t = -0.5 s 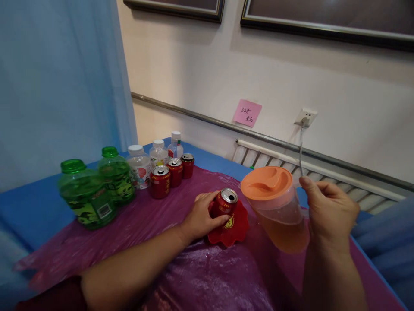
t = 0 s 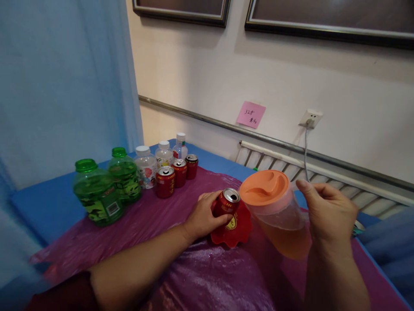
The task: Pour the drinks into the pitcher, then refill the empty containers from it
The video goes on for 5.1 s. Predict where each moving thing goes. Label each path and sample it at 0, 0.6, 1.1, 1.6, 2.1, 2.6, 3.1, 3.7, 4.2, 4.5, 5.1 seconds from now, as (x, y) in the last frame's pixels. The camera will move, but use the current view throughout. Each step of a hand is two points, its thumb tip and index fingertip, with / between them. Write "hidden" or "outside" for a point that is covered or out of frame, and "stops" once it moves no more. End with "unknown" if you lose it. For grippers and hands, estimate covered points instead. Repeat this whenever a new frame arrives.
right hand: (298, 179)/(303, 189) (294, 179)/(299, 190) (293, 180)/(299, 190) (291, 181)/(298, 191) (289, 181)/(296, 191) stops

